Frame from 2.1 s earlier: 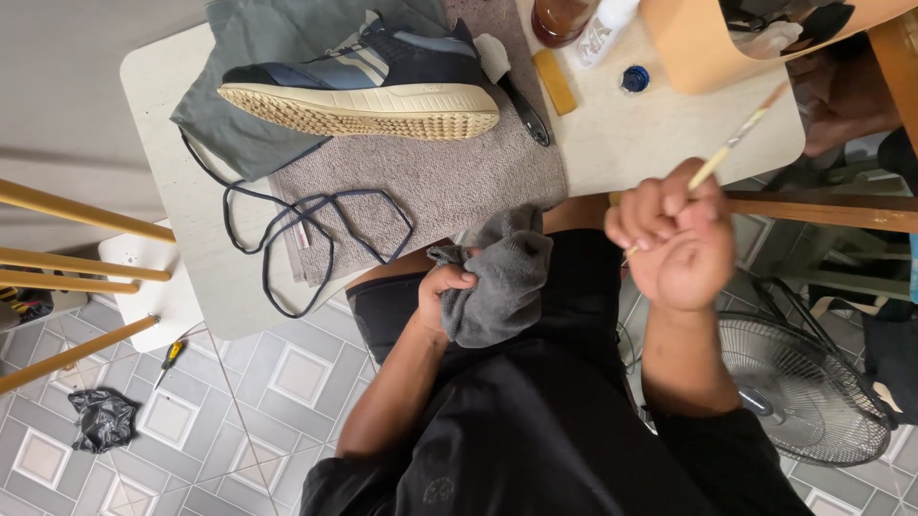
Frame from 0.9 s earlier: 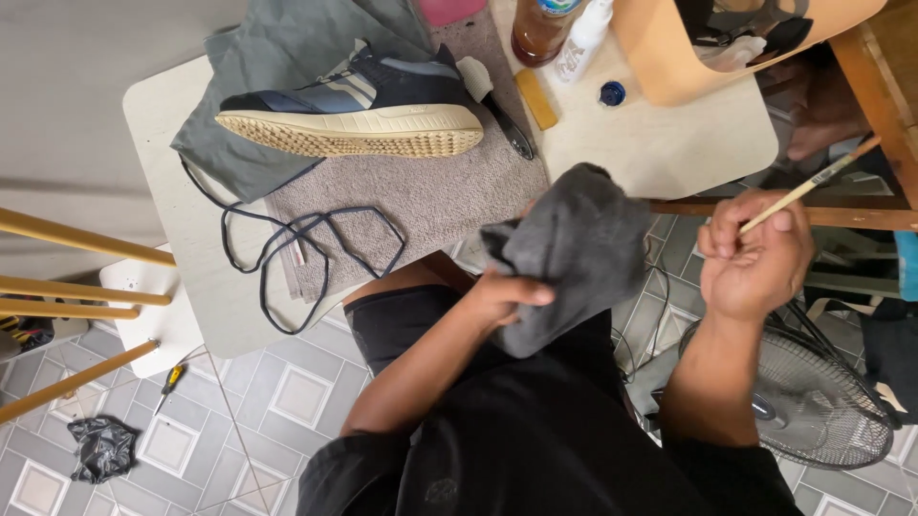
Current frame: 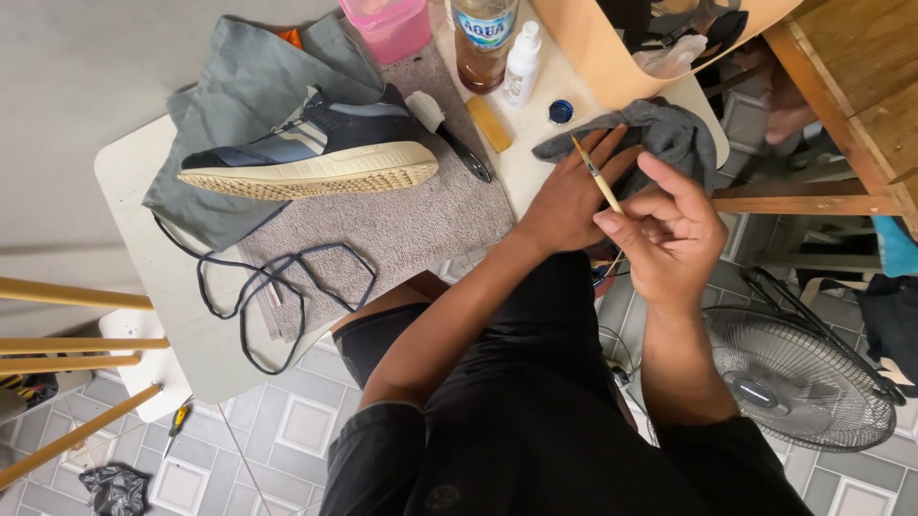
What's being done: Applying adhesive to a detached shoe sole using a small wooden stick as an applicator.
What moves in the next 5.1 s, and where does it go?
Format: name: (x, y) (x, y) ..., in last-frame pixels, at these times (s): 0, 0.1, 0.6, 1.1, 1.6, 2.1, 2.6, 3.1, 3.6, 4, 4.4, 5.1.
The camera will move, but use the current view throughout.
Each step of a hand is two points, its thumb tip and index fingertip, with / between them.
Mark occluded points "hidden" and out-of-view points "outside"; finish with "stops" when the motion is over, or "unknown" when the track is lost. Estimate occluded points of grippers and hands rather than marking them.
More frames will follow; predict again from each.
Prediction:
dark gray cloth: (657, 146) (657, 145) (637, 163) stops
thin wooden paintbrush: (608, 196) (600, 195) (561, 214) (492, 256) (465, 265) (491, 222) (497, 216) (434, 204) (494, 221) (643, 196) (665, 210) (677, 212)
plastic Aqua bottle of amber adhesive: (485, 34) (485, 34) (485, 34) (485, 34) (485, 34) (485, 34) (485, 34) (485, 34) (485, 34) (485, 34) (484, 20) (422, 40)
left hand: (630, 221)/(638, 151) (607, 236)/(623, 164) (551, 239)/(554, 213) (499, 262)/(502, 251) (470, 268)/(480, 262) (479, 222)/(495, 212) (486, 215)/(500, 203) (422, 207)/(437, 193) (483, 221)/(496, 207) (490, 161)/(472, 128) (496, 39)/outside (443, 80)/(392, 8)
right hand: (603, 215)/(649, 157) (594, 212)/(636, 157) (559, 228)/(601, 167) (503, 263)/(529, 212) (582, 263)/(587, 260) (548, 285)/(540, 242) (552, 243)/(540, 219) (613, 228)/(566, 238) (523, 250)/(522, 209) (670, 214)/(668, 199) (672, 222)/(693, 220) (706, 223)/(708, 215)

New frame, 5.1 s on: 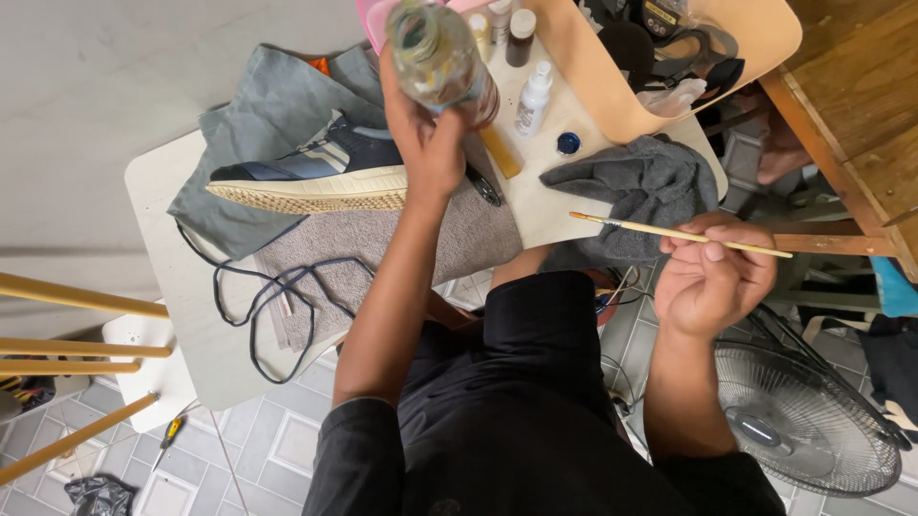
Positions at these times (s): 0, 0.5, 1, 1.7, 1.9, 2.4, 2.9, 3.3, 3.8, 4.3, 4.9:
thin wooden paintbrush: (680, 235) (651, 249) (656, 261) (649, 299) (553, 283) (487, 270) (449, 283) (442, 292) (443, 309) (440, 292) (464, 279)
plastic Aqua bottle of amber adhesive: (448, 69) (432, 219) (431, 260) (413, 303) (407, 301) (384, 297) (374, 300) (379, 303) (369, 316) (359, 312) (359, 301)
left hand: (464, 105)/(422, 40) (408, 260)/(438, 178) (405, 289)/(454, 219) (437, 318)/(443, 260) (431, 288)/(423, 279) (416, 240)/(362, 272) (411, 226)/(338, 266) (405, 235)/(356, 298) (401, 246)/(354, 321) (398, 234)/(335, 312) (395, 228)/(321, 274)
right hand: (707, 246)/(710, 239) (675, 260)/(680, 252) (683, 271)/(687, 260) (721, 306)/(708, 297) (606, 284)/(599, 272) (543, 252)/(527, 248) (504, 269)/(488, 259) (499, 281)/(482, 270) (499, 313)/(478, 296) (495, 289)/(472, 275) (527, 263)/(502, 257)

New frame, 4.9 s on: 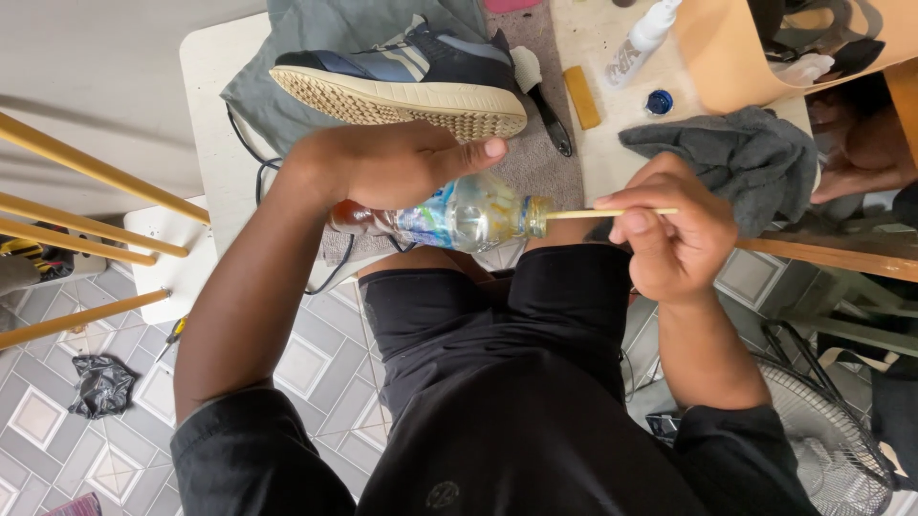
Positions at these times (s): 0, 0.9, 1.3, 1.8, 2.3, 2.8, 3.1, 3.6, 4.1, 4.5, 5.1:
thin wooden paintbrush: (551, 215) (684, 234) (658, 246) (663, 281) (747, 292) (657, 223) (650, 215) (645, 225) (656, 231) (655, 232) (696, 233)
plastic Aqua bottle of amber adhesive: (442, 214) (425, 226) (422, 225) (425, 225) (451, 236) (495, 241) (490, 238) (489, 232) (488, 231) (488, 232) (493, 238)
left hand: (494, 142)/(404, 178) (435, 171)/(416, 218) (431, 170)/(417, 218) (433, 161)/(405, 212) (439, 170)/(489, 206) (434, 224)/(512, 207) (431, 233)/(503, 202) (435, 229)/(502, 195) (433, 230)/(500, 194) (433, 229)/(497, 194) (437, 236)/(502, 200)
right hand: (631, 209)/(598, 201) (785, 236)/(748, 216) (740, 271)/(712, 232) (746, 329)/(729, 299) outside/(848, 322) (776, 240)/(732, 227) (758, 228)/(717, 225) (703, 233)/(712, 220) (702, 234)/(723, 232) (702, 234)/(742, 222) (756, 239)/(833, 215)

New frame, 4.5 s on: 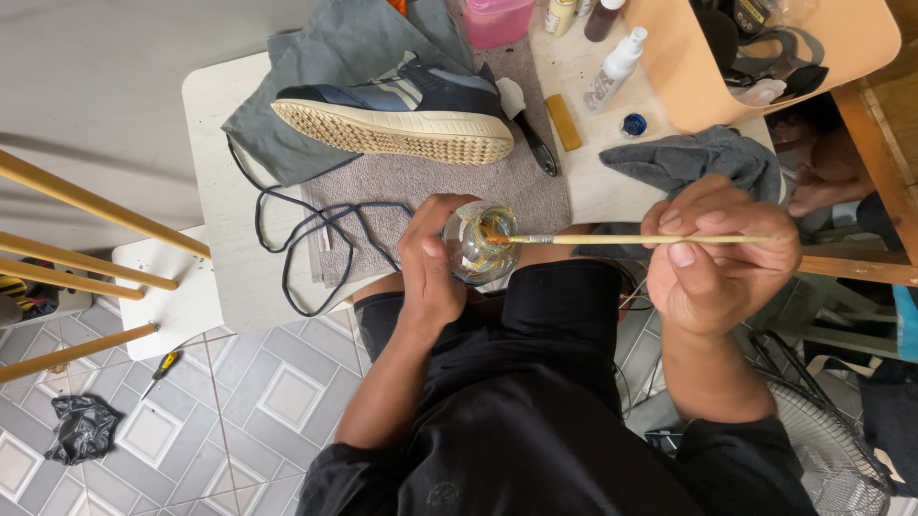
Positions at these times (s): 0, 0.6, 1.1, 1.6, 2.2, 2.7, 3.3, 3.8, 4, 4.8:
thin wooden paintbrush: (631, 239) (667, 238) (809, 229) (772, 223) (650, 235) (632, 242) (742, 217) (795, 223) (803, 227) (786, 229)
plastic Aqua bottle of amber adhesive: (478, 245) (483, 250) (502, 263) (509, 269) (504, 274) (503, 280) (500, 273) (540, 37) (557, 19) (578, 34)
left hand: (427, 242)/(485, 211) (431, 248)/(489, 216) (456, 248)/(510, 238) (475, 255)/(515, 252) (466, 260)/(513, 253) (455, 264)/(515, 257) (477, 303)/(521, 246) (572, 13)/outside outside (536, 79)/(509, 28)
right hand: (673, 239)/(708, 226) (721, 241)/(784, 216) outside (854, 244)/(865, 228) (683, 241)/(721, 212) (659, 232)/(723, 154) (787, 218)/(807, 139) (824, 228)/(871, 163) (834, 231)/(869, 168) (808, 232)/(831, 177)

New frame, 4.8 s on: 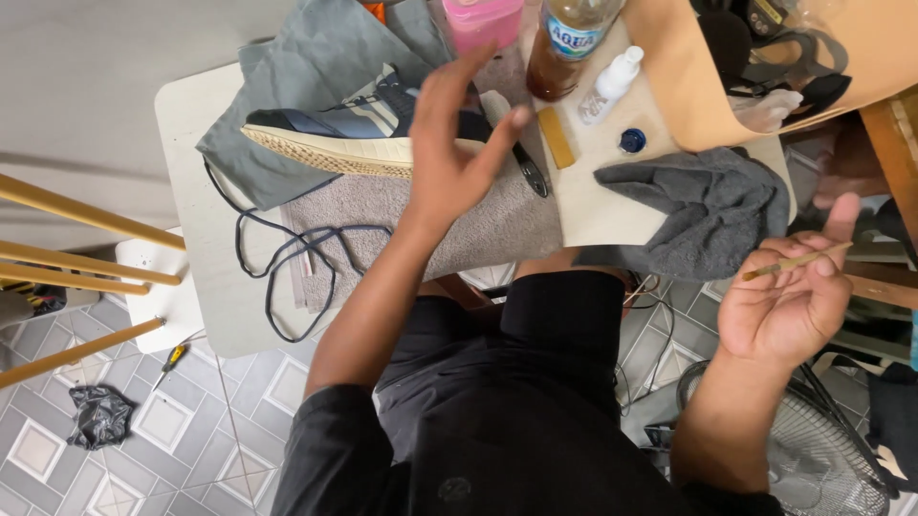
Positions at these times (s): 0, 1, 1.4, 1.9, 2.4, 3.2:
thin wooden paintbrush: (796, 261) (704, 222) (611, 179) (492, 158) (479, 156) (404, 142)
blue sneaker with cream sole: (367, 129) (371, 120) (362, 115) (341, 113) (334, 114) (330, 115)
left hand: (518, 113)/(488, 55) (414, 162)/(404, 165) (407, 161)/(406, 161) (399, 156)/(398, 156) (390, 155)/(393, 156) (383, 156)/(392, 159)
right hand: (820, 267)/(850, 205) (720, 214)/(728, 154) (624, 175)/(690, 116) (507, 167)/(531, 112) (492, 160)/(504, 114) (415, 146)/(417, 112)

